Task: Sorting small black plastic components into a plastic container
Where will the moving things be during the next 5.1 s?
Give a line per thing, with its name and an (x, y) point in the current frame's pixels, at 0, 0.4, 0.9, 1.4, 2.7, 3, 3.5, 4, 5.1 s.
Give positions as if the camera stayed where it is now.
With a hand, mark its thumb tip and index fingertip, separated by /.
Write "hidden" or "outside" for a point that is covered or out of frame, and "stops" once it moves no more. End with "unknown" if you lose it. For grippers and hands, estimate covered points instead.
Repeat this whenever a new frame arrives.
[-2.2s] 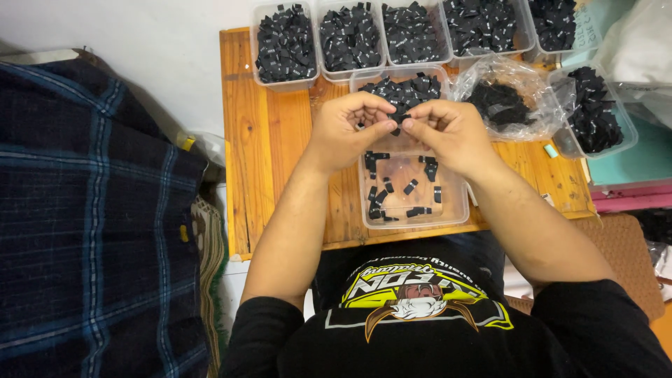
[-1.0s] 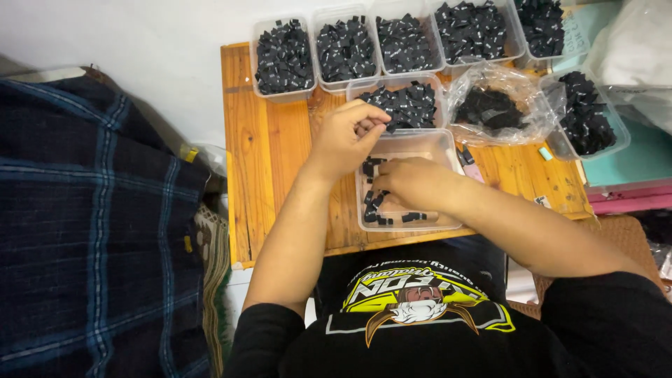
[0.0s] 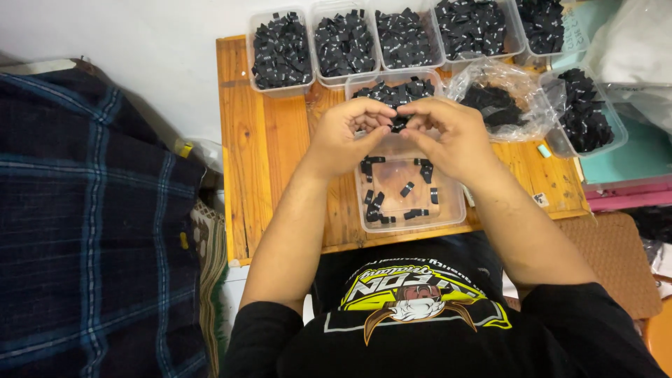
small black piece with white mark: (399, 123) (396, 124) (424, 100) hidden hidden hidden hidden hidden hidden
small black piece with white mark: (374, 208) (374, 208) (374, 208) (373, 205) (397, 124) (397, 120) (411, 108) hidden hidden
left hand: (390, 126)/(394, 108) (390, 127)/(392, 111) (375, 126)/(373, 117) (374, 127)/(372, 118) (387, 124)/(389, 113) (388, 127)/(391, 112) (389, 120)/(390, 109) (391, 125)/(385, 113) (374, 127)/(371, 118)
right hand: (399, 133)/(399, 111) (399, 134)/(397, 107) (419, 106)/(412, 81) (384, 208)/(369, 198) (404, 139)/(404, 112) (405, 128)/(404, 105) (407, 109)/(412, 98) (398, 125)/(394, 112) (420, 179)/(420, 167)

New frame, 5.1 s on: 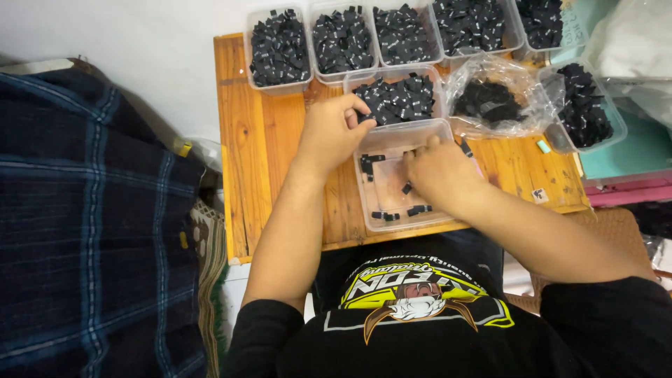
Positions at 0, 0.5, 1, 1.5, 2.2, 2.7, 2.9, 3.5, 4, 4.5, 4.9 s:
small black piece with white mark: hidden hidden (403, 133) (401, 134) (401, 130) (413, 88) hidden hidden hidden hidden hidden
small black piece with white mark: hidden hidden (412, 161) (412, 161) (412, 161) (412, 161) (412, 161) (412, 131) (413, 104) hidden hidden
small black pieces with white marks: (407, 188) (407, 188) (407, 188) (407, 188) (407, 188) (407, 188) (407, 188) (407, 188) (407, 188) (407, 188) (394, 188)
left hand: (372, 124)/(368, 115) (378, 121)/(376, 113) (398, 141)/(397, 122) (400, 133)/(401, 124) (400, 139)/(398, 99) (383, 115)/(383, 95) (381, 114)/(381, 95) (382, 114)/(384, 100) (379, 115)/(382, 100) (377, 115)/(378, 103) (376, 115)/(378, 104)
right hand: (419, 176)/(419, 164) (417, 161)/(411, 158) (408, 149)/(411, 114) (405, 140)/(408, 123) (404, 138)/(404, 127) (409, 102)/(411, 85) (407, 135)/(405, 126) (409, 159)/(410, 160) (410, 108)/(415, 90) (395, 120)/(397, 111) (401, 185)/(394, 183)

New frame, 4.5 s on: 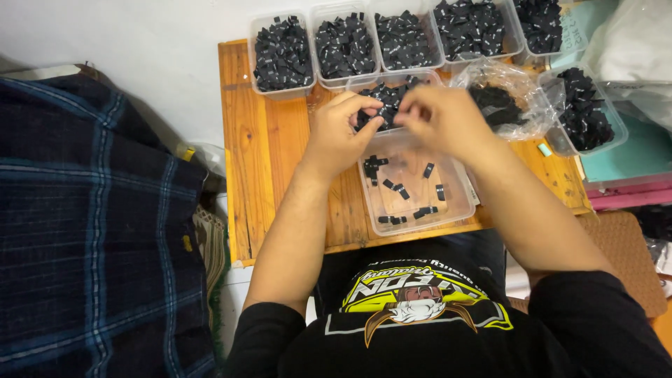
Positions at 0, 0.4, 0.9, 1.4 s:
small black pieces with white marks: (399, 189) (397, 187) (403, 115) (417, 92)
right hand: (398, 123)/(400, 113) (404, 187)/(397, 185) (405, 127)/(400, 120) (418, 100)/(409, 83)

